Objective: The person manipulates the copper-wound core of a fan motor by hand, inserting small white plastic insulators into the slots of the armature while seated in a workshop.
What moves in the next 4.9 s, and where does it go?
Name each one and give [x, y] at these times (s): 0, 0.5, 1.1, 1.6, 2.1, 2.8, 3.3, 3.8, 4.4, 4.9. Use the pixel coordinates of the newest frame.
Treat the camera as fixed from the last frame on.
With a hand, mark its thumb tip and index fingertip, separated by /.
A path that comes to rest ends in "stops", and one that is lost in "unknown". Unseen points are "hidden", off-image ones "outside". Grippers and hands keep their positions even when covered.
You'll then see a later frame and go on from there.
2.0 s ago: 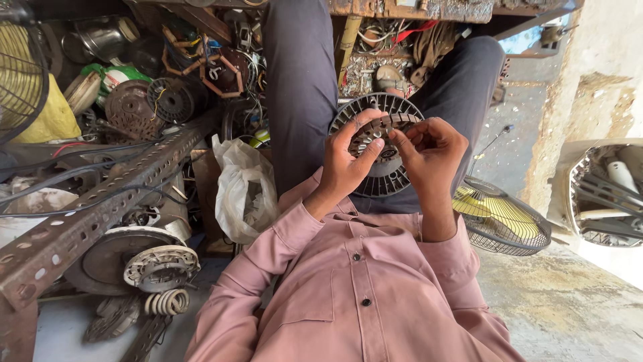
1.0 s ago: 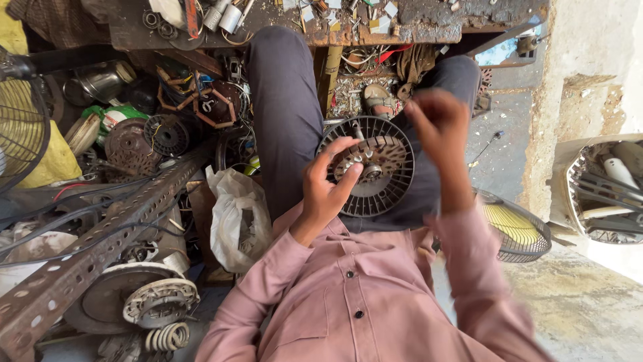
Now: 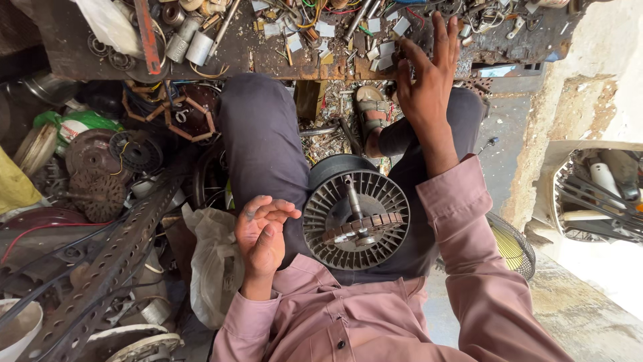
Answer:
white plastic bag of insulators: [215, 263] [215, 263] [211, 260] [220, 246] [220, 272] [217, 284] [216, 308] stops
small white plastic insulator: hidden hidden hidden hidden hidden [251, 312] [305, 318] [366, 324] [369, 338] [363, 329]
left hand: [268, 230]/[268, 198] [245, 286]/[233, 261] [197, 290]/[185, 256] [196, 279]/[201, 265] [199, 294]/[201, 278] [197, 294]/[187, 272] [211, 336]/[188, 320] [359, 340]/[357, 334] [365, 354]/[360, 355] [360, 345]/[353, 346]
right hand: [406, 61]/[402, 43] [471, 241]/[512, 241] [208, 331]/[191, 341] [232, 297]/[226, 292] [221, 299]/[216, 292] [254, 320]/[255, 310] [377, 286]/[377, 279] [370, 330]/[371, 330] [370, 332]/[371, 332] [366, 321]/[368, 326]

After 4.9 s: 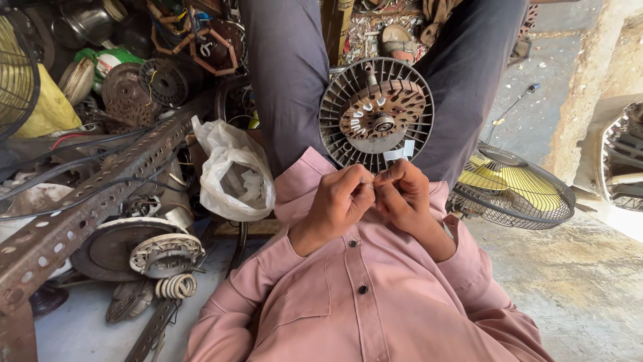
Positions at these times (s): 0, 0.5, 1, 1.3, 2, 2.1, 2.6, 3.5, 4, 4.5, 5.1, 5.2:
slotted metal motor core with shaft: [383, 112] [383, 112] [385, 110] [385, 117] [387, 128] [387, 126] [384, 117] stops
small white plastic insulator: [375, 178] [396, 125] [382, 109] [380, 117] hidden hidden hidden hidden hidden hidden hidden hidden
small white plastic insulator: [408, 148] [408, 148] [408, 148] [408, 148] [408, 148] [408, 148] [408, 156] [380, 169] [376, 169] [367, 178] [376, 173] [379, 170]
left hand: [370, 183]/[364, 185] [376, 127]/[374, 106] [368, 103]/[381, 87] [369, 112]/[381, 95] [384, 124]/[375, 105] [381, 125]/[371, 106] [346, 151]/[331, 132] [375, 171]/[376, 172] [369, 169]/[367, 168] [368, 178]/[372, 168] [370, 177]/[370, 172] [375, 173]/[375, 169]
right hand: [378, 180]/[380, 184] [396, 129]/[407, 127] [392, 109]/[399, 110] [388, 118]/[395, 118] [413, 153]/[421, 143] [405, 171]/[411, 150] [410, 164]/[407, 151] [378, 181]/[384, 180] [379, 176]/[384, 166] [384, 179]/[375, 178] [378, 178]/[377, 175] [382, 174]/[379, 173]

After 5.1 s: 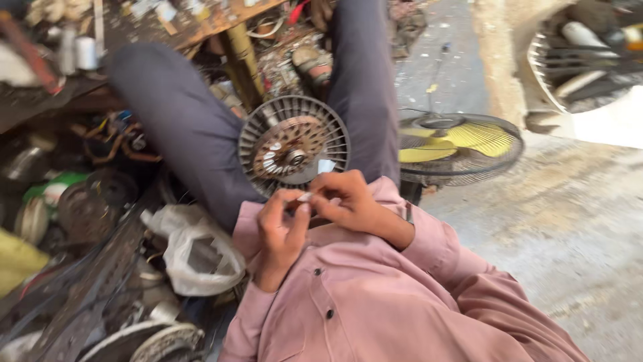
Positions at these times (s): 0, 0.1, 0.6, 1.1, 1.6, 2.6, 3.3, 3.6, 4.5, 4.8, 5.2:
small white plastic insulator: [304, 197] [305, 194] [314, 199] [305, 192] [292, 198] [280, 139] hidden hidden hidden hidden hidden
small white plastic insulator: hidden hidden hidden hidden hidden hidden hidden [324, 180] [348, 174] [349, 165] [311, 201]
left hand: [304, 201]/[301, 197] [304, 197]/[302, 194] [310, 199]/[305, 196] [307, 199]/[304, 203] [292, 195]/[291, 201] [282, 142]/[256, 126] [249, 219]/[221, 217] [269, 221]/[242, 216] [269, 244]/[242, 236] [270, 243]/[244, 233] [308, 211]/[303, 206]
right hand: [313, 198]/[312, 196] [315, 193]/[314, 193] [321, 191]/[318, 191] [315, 190]/[314, 194] [300, 209]/[292, 198] [286, 135]/[290, 132] [318, 176]/[318, 165] [328, 175]/[329, 172] [349, 172]/[352, 169] [352, 169]/[350, 156] [325, 203]/[318, 190]

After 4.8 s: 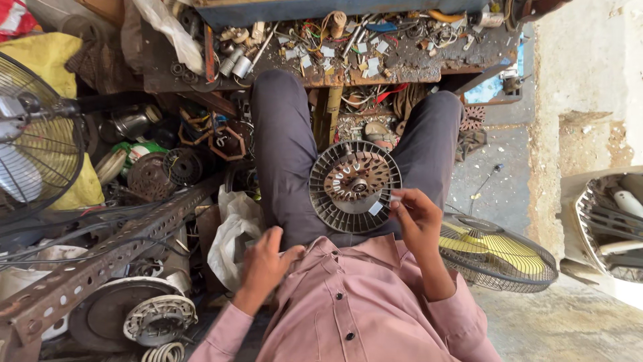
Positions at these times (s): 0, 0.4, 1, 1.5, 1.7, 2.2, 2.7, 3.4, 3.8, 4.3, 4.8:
slotted metal motor core with shaft: [357, 177] [357, 177] [357, 177] [357, 177] [357, 177] [357, 177] [352, 165] stops
small white plastic insulator: [393, 199] [356, 212] [355, 200] [352, 208] [353, 208] [365, 187] [351, 160] hidden hidden hidden hidden
small white plastic insulator: [375, 208] [375, 208] [375, 208] [375, 208] [375, 208] [375, 208] [375, 208] [375, 208] [374, 205] [356, 216] [359, 219]
left hand: [299, 245]/[281, 229] [352, 217]/[350, 213] [350, 209]/[345, 196] [347, 209]/[344, 210] [349, 211]/[344, 212] [352, 181]/[351, 170] [333, 160]/[334, 142] [340, 161]/[330, 143] [325, 181]/[317, 169] [353, 207]/[352, 211] [357, 209]/[350, 205]
right hand: [394, 203]/[396, 191] [367, 218]/[364, 206] [358, 209]/[362, 186] [361, 212]/[362, 213] [359, 211]/[360, 215] [364, 194]/[371, 185] [356, 158]/[362, 159] [365, 170]/[378, 167] [369, 202]/[374, 191] [359, 217]/[359, 210] [360, 217]/[362, 214]

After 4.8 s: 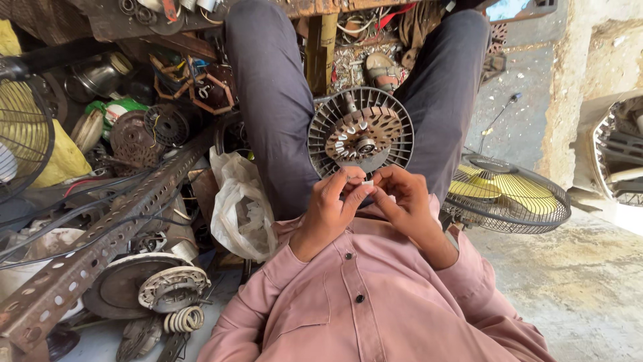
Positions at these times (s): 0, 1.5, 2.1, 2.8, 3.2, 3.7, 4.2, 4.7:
slotted metal motor core with shaft: [364, 135] [370, 156] [360, 141] [362, 143] [367, 149] [376, 157] stops
small white plastic insulator: [368, 184] [375, 150] hidden hidden hidden hidden hidden hidden
left hand: [369, 183]/[361, 178] [360, 137]/[359, 111] [347, 141]/[338, 123] [345, 118]/[326, 90] unknown
right hand: [371, 188]/[373, 184] [379, 153]/[387, 155] [365, 146]/[370, 135] [366, 135]/[385, 127] [371, 145]/[385, 123] [379, 154]/[393, 135] [378, 158]/[392, 135] [400, 155]/[407, 139]

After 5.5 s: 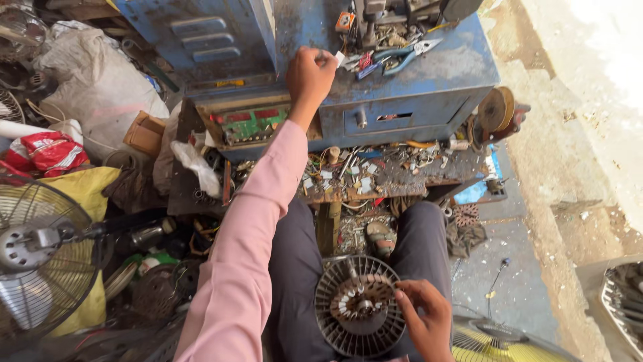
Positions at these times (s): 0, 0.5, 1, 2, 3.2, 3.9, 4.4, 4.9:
white plastic bag of insulators: [238, 330] [238, 330] [238, 330] [230, 338] [235, 340] [236, 340] [235, 346] [235, 346]
small white plastic insulator: hidden hidden hidden hidden hidden hidden outside [337, 318]
left hand: [333, 57]/[329, 61] [337, 63]/[332, 62] [286, 242]/[282, 236] [238, 357]/[236, 352] [243, 352]/[241, 338] [244, 358]/[247, 354] outside [347, 316]/[344, 322]
right hand: [399, 293]/[400, 287] [401, 288]/[403, 283] [413, 294]/[415, 283] [403, 281]/[404, 279] [375, 288]/[376, 286] [380, 287]/[381, 286] [388, 290]/[387, 288] [354, 327]/[350, 311]

